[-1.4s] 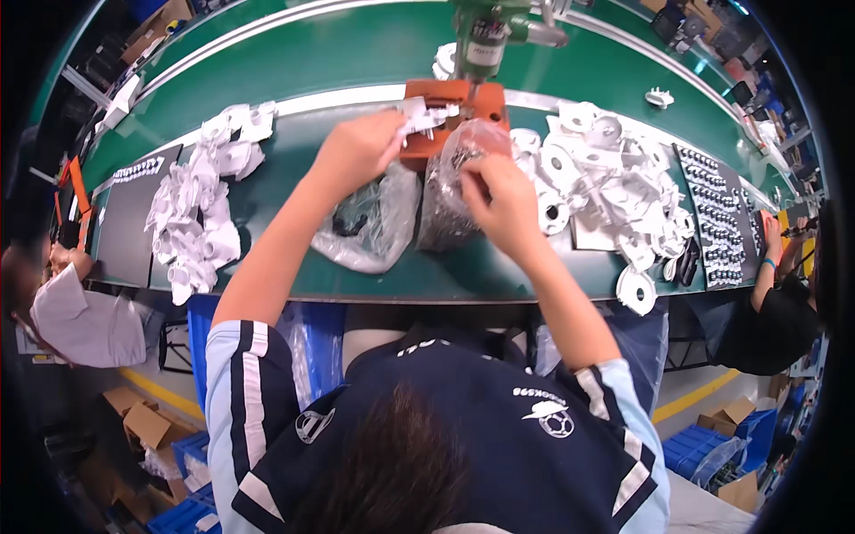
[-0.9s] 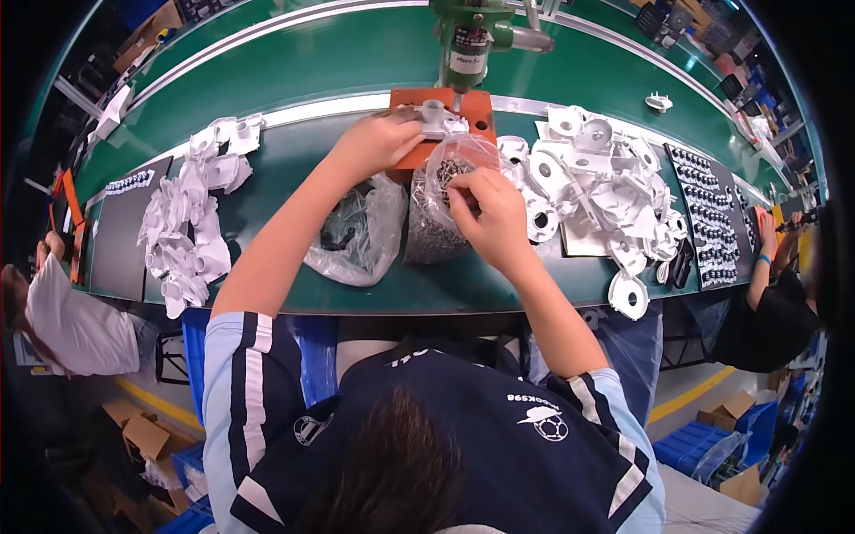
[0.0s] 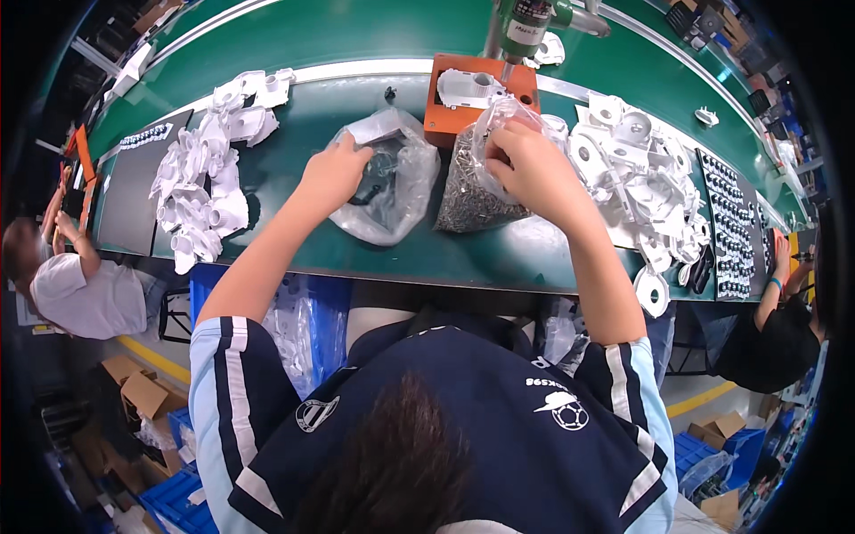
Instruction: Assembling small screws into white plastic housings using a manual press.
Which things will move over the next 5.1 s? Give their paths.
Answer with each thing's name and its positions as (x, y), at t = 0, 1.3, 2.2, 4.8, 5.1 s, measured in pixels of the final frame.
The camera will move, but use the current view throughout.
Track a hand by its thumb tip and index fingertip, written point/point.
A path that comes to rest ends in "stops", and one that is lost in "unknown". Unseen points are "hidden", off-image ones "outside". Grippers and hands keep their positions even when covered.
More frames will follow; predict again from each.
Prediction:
white plastic housing assembly: (468, 89) (468, 89) (468, 89) (468, 33) outside
small black plastic piece: hidden (413, 87) (495, 94) (466, 32) hidden
small metal screw: hidden (495, 130) (525, 96) hidden hidden
left hand: (359, 164)/(362, 155) (409, 87)/(403, 87) (491, 61)/(492, 61) (454, 64)/(442, 38) (396, 58)/(380, 32)
right hand: (494, 161)/(497, 152) (505, 153)/(505, 143) (531, 95)/(526, 86) (653, 76)/(640, 64) (617, 206)/(625, 182)

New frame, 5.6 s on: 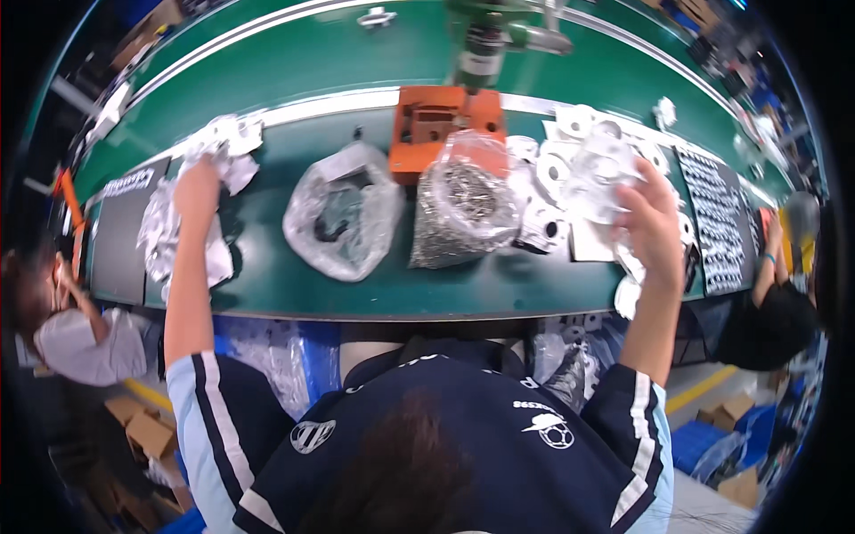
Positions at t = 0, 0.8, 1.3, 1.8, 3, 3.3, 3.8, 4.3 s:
white housing half with tube: (203, 163) (374, 181) (384, 202) (385, 211) (444, 123) (434, 123) stops
white housing cover with pegs: (601, 180) (429, 191) (421, 216) (411, 225) (444, 127) (433, 126) stops
small black plastic piece: hidden hidden hidden hidden hidden hidden (320, 222) (344, 168)
small metal screw: hidden hidden hidden hidden hidden hidden (488, 150) (528, 168)
left hand: (209, 164)/(205, 162) (359, 235)/(339, 196) (355, 255)/(353, 233) (359, 266)/(342, 239) (433, 139)/(436, 126) (339, 198)/(344, 191) (311, 224)/(309, 218) (341, 172)/(335, 172)
right hand: (618, 179)/(618, 153) (454, 197)/(447, 159) (455, 208)/(439, 179) (436, 222)/(431, 187) (462, 205)/(458, 191) (463, 201)/(464, 190) (490, 163)/(491, 157) (537, 168)/(536, 164)

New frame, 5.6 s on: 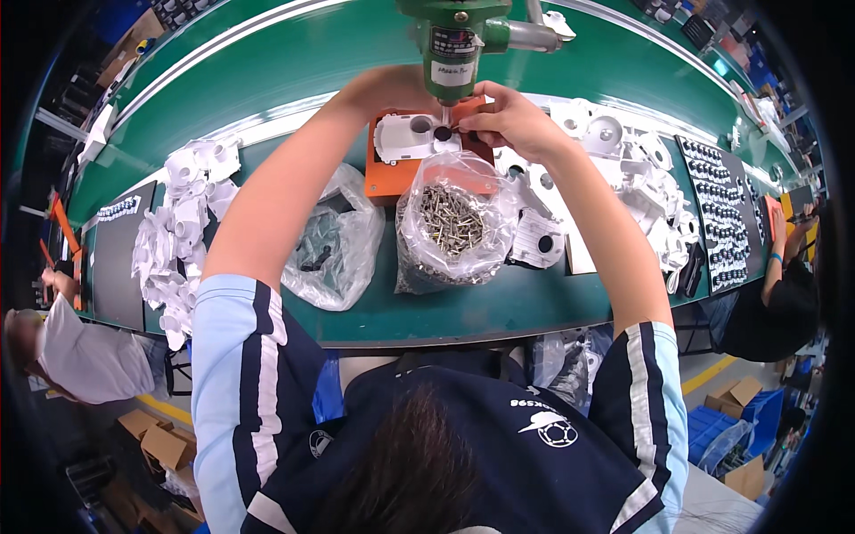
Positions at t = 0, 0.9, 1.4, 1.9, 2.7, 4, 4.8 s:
white housing half with tube: (413, 138) (408, 134) (417, 135) (388, 133) (331, 115) (332, 139) (332, 139)
white housing cover with pegs: (412, 142) (407, 138) (417, 138) (389, 137) (333, 118) (332, 132) (332, 132)
white housing half with tube: hidden hidden hidden hidden hidden (195, 202) (337, 221)
metal press lever: (534, 12) (534, 12) (560, 6) (554, 101) (528, 4) stops
small black plastic piece: (442, 133) (414, 128) (409, 131) (409, 131) hidden hidden hidden
left hand: (442, 121)/(448, 107) (390, 164)/(402, 152) (410, 154)/(413, 149) (393, 157)/(396, 149) (358, 70)/(361, 73) (202, 212)/(193, 196) (340, 259)/(319, 223)
right hand: (460, 121)/(460, 102) (446, 124)/(449, 120) outside (528, 266)/(525, 232) (573, 234)/(577, 200) (577, 248)/(593, 246) (527, 199)/(551, 170)

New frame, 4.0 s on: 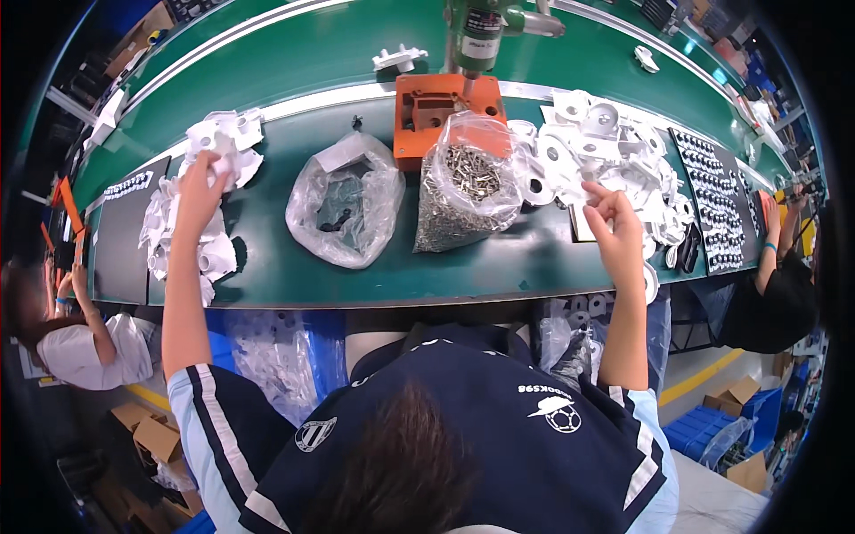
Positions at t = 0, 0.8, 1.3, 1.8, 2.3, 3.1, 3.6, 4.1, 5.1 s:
white housing half with tube: (218, 163) (372, 163) (381, 186) (430, 225) (426, 222) (473, 232) (438, 256) (437, 258) (444, 262)
white housing cover with pegs: hidden (546, 154) (600, 126) (471, 218) (451, 227) (494, 222) (461, 248) stops
left hand: (223, 173)/(216, 158) (373, 197)/(354, 166) (386, 223)/(360, 188) (431, 272)/(419, 230) (432, 268)/(422, 234) (463, 301)/(435, 249) (463, 310)/(417, 262) (465, 312)/(423, 266) (454, 298)/(418, 266)
right hand: (582, 212)/(597, 210) (534, 174)/(556, 148) (587, 150)/(588, 147) (496, 235)/(458, 221) (474, 248)/(445, 206) (474, 229)/(437, 236) (462, 253)/(418, 248) (493, 254)/(424, 214) (493, 230)/(423, 224)

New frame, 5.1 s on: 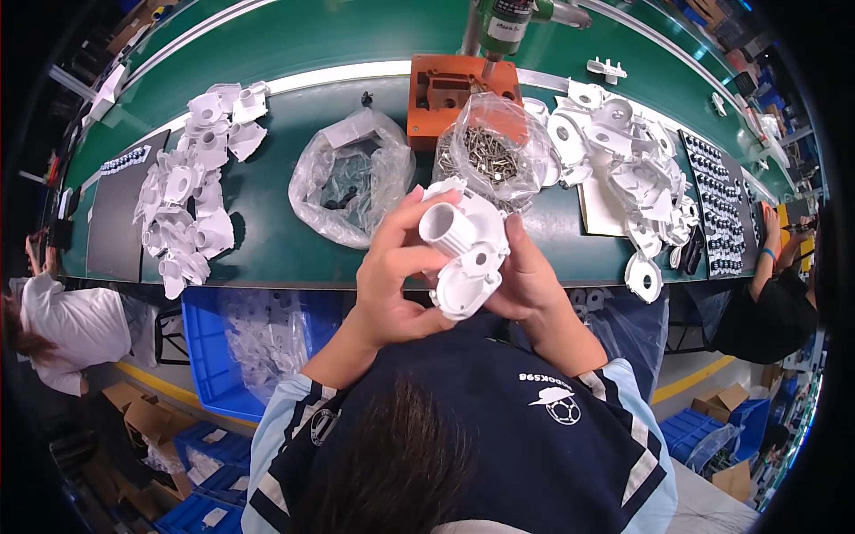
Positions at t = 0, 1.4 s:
white housing half with tube: (462, 246) (463, 87)
white housing cover with pegs: (478, 236) (464, 93)
left hand: (470, 284)/(438, 248) (459, 105)/(452, 98)
right hand: (515, 216)/(439, 206) (506, 174)/(498, 152)

